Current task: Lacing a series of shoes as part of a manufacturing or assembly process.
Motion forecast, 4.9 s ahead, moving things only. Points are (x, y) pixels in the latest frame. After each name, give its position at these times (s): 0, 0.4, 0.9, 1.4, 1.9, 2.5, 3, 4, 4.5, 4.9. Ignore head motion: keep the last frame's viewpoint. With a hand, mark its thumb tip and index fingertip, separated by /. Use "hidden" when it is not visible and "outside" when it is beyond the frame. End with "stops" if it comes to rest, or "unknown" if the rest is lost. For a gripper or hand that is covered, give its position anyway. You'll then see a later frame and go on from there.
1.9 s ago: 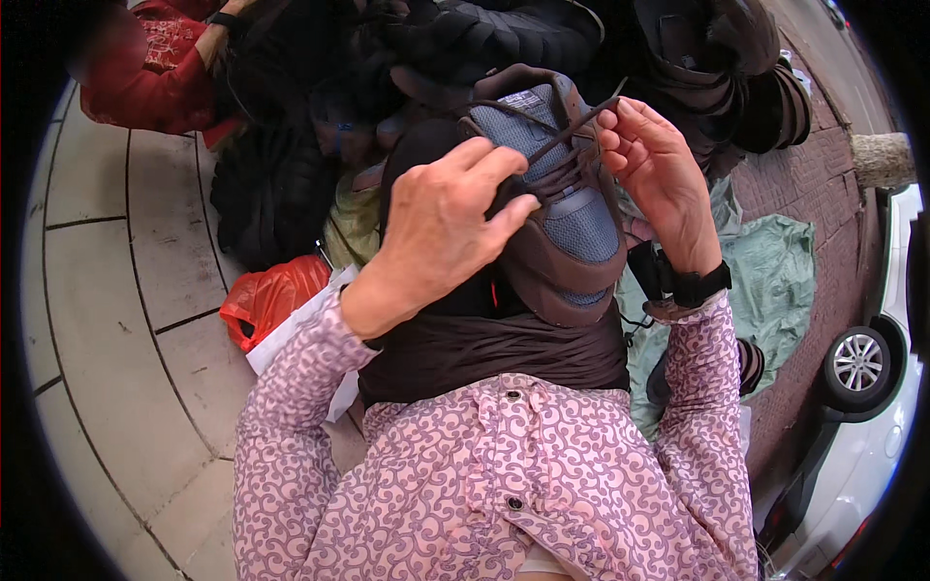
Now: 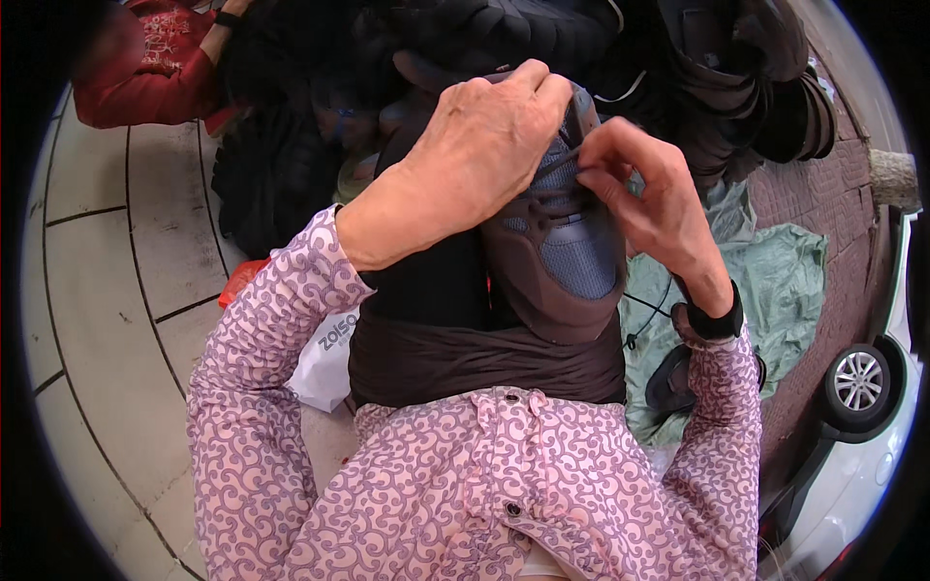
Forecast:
brown and blue sneaker upper: (555, 215) (553, 210) (552, 203) (552, 198) (565, 198) (565, 197) (559, 194) (560, 183) stops
brown shoelace: (555, 198) (551, 189) (546, 180) (544, 169) (571, 165) (573, 150) (557, 168) stops
left hand: (543, 122)/(543, 108) (511, 159)/(510, 145) (474, 180)/(455, 172) (363, 158)/(386, 178) (543, 160)/(561, 133) (566, 158)/(560, 132) (238, 323)/(251, 333) (166, 238)/(185, 203) (485, 139)/(486, 147) (496, 150)/(491, 160)
right hand: (585, 179)/(596, 161) (575, 169)/(593, 146) (583, 152)/(566, 130) (598, 133)/(591, 121) (674, 10)/outside (702, 97)/(695, 84) (635, 122)/(622, 119) (617, 128)/(616, 123) (608, 121)/(605, 113) (579, 114)/(578, 93)

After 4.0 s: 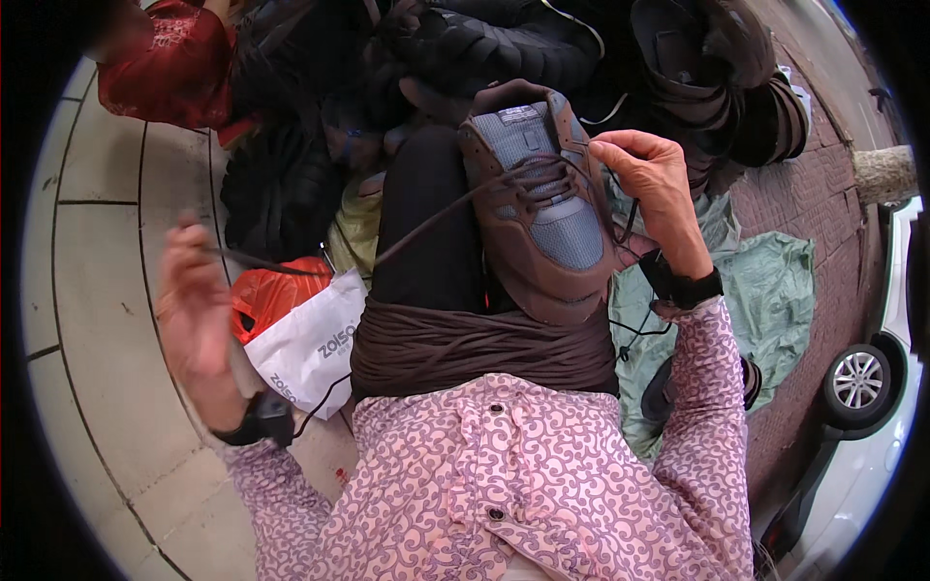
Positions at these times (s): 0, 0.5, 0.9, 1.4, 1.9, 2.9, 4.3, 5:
brown and blue sneaker upper: (538, 200) (536, 203) (538, 205) (543, 216) (546, 217) (526, 216) (547, 213) (540, 216)
brown shoelace: (538, 177) (539, 180) (534, 181) (537, 191) (524, 189) (525, 193) (543, 187) (535, 185)
left hand: (165, 248)/(183, 216) (467, 161)/(469, 169) (478, 171)/(474, 182) (502, 178)/(483, 181) (473, 147)/(467, 147) (536, 137)/(534, 132) (435, 203)/(443, 168) (495, 209)/(491, 206)
right hand: (595, 146)/(593, 142) (585, 141)/(583, 133) (557, 135)/(555, 114) (508, 173)/(493, 155) (519, 157)/(520, 150) (559, 146)/(562, 144) (644, 95)/(630, 92) (672, 80)/(654, 79)

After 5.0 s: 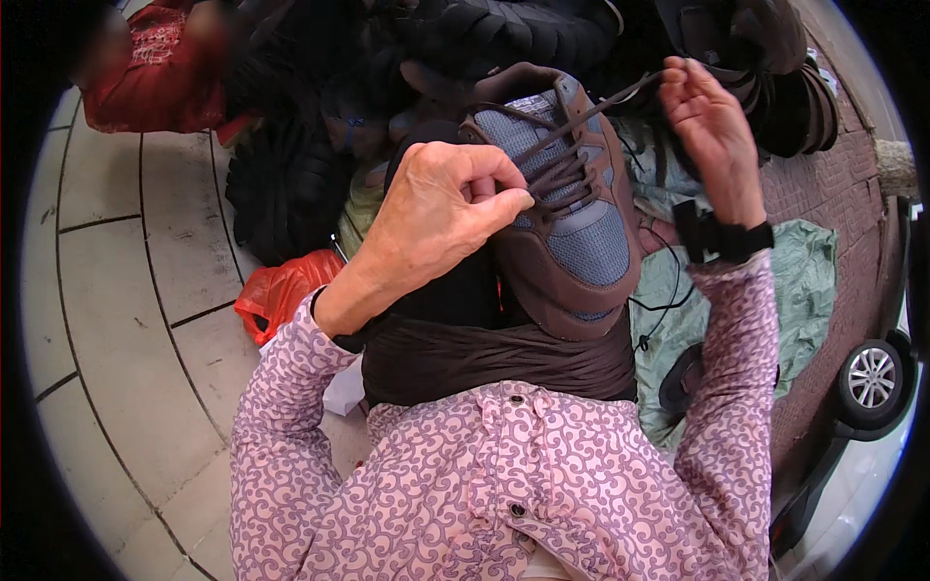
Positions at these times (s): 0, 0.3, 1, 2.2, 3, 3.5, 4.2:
brown and blue sneaker upper: (564, 203) (563, 203) (561, 198) (578, 189) (569, 193) (565, 193) (557, 198)
brown shoelace: (558, 171) (560, 171) (553, 174) (579, 161) (566, 171) (561, 172) (552, 170)
left hand: (518, 196)/(513, 194) (512, 182)/(516, 158) (337, 70)/(377, 68) (546, 106)/(546, 112) (541, 103)/(544, 131) (548, 100)/(544, 133) (546, 93)/(541, 126)
right hand: (696, 64)/(677, 62) (811, 60)/(798, 47) (559, 119)/(554, 95) (866, 90)/(847, 55) (601, 122)/(593, 114) (587, 134)/(582, 128) (582, 142)/(560, 116)

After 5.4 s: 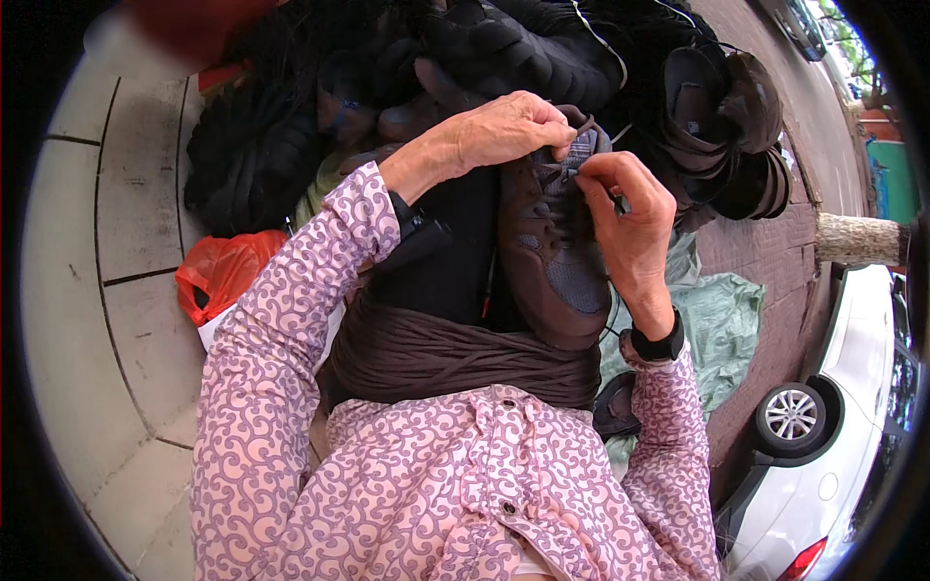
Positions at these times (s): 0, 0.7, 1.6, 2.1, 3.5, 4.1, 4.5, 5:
brown shoelace: (558, 200) (550, 188) (566, 197) (519, 158) (551, 227) stops
left hand: (578, 139)/(553, 162) (571, 131)/(553, 156) outside/(361, 0) (171, 19)/(188, 5) (545, 180)/(529, 182) (558, 183)/(539, 181) (540, 188)/(537, 179) (558, 185)/(557, 175)
right hand: (585, 180)/(591, 160) (573, 183)/(570, 170) (461, 451)/(468, 434) (566, 185)/(558, 161) (564, 239)/(572, 226) stops

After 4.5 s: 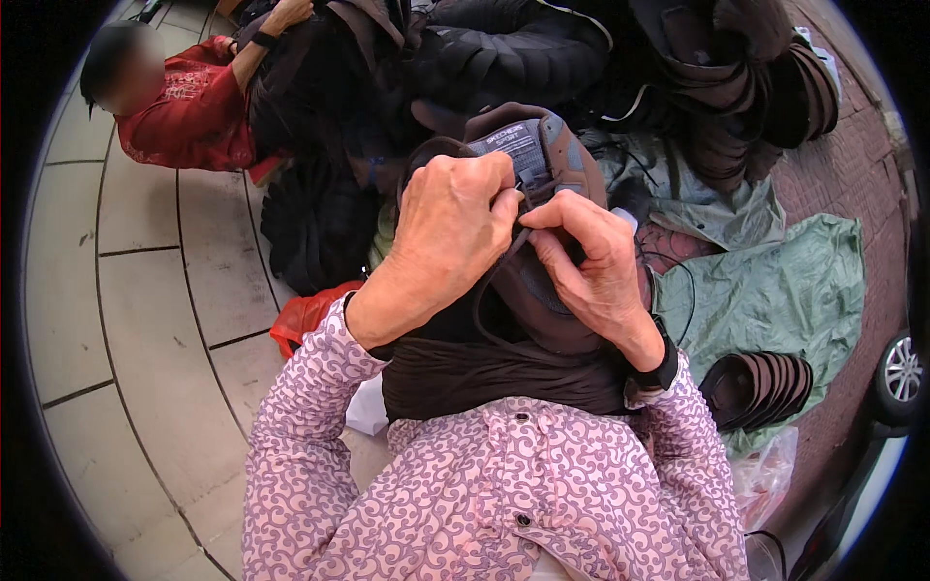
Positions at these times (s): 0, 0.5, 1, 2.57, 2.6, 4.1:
brown and blue sneaker upper: (538, 235) (542, 237) (548, 231) (567, 234) (568, 235) (534, 225)
brown shoelace: (523, 229) (528, 229) (539, 211) (557, 215) (561, 215) (537, 211)
left hand: (505, 194)/(498, 187) (521, 184)/(517, 175) (517, 181)/(512, 172) (479, 192)/(467, 155) (479, 199)/(463, 168) (500, 205)/(502, 161)
right hand: (536, 237)/(536, 224) (538, 235)/(538, 223) (564, 184)/(555, 169) (758, 67)/(761, 65) (761, 67)/(765, 65) (558, 201)/(563, 198)

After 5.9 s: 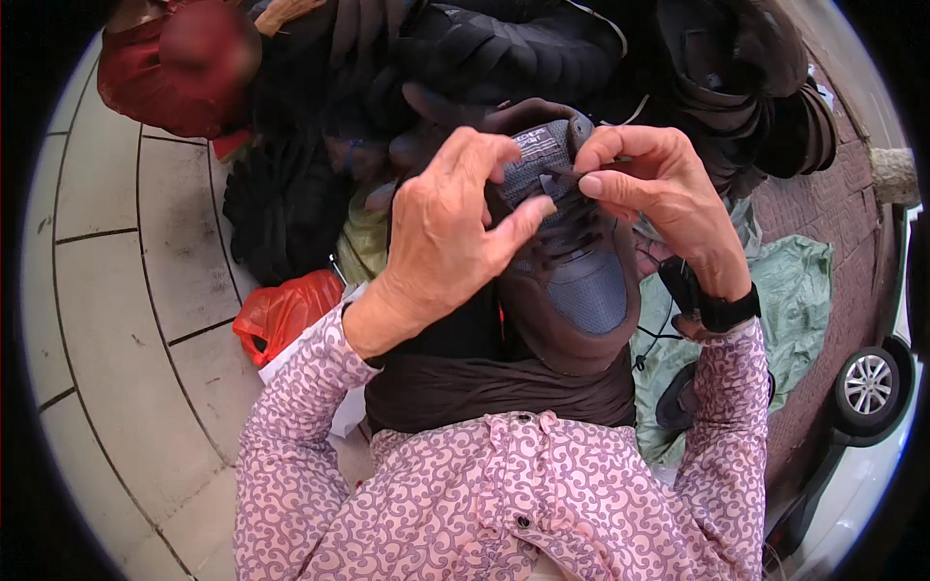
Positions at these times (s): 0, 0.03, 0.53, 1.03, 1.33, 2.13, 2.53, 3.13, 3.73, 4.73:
brown shoelace: (567, 218) (568, 219) (549, 217) (537, 215) (540, 220) (557, 214) (559, 214) (552, 213) (551, 209) (545, 209)
left hand: (532, 198)/(521, 170) (528, 206)/(511, 180) (500, 183)/(486, 175) (437, 180)/(422, 177) (472, 302)/(457, 296) (522, 193)/(517, 177) (525, 190)/(519, 182) (506, 230)/(492, 233) (471, 232)/(467, 238) (214, 245)/(224, 261)
right hand: (582, 188)/(578, 173) (583, 189)/(580, 175) (580, 198)/(580, 191) (564, 188)/(565, 175) (581, 171)/(575, 153) (584, 167)/(576, 151) (584, 170)/(568, 157) (588, 138)/(582, 129) (586, 133)/(581, 127) (638, 151)/(635, 145)

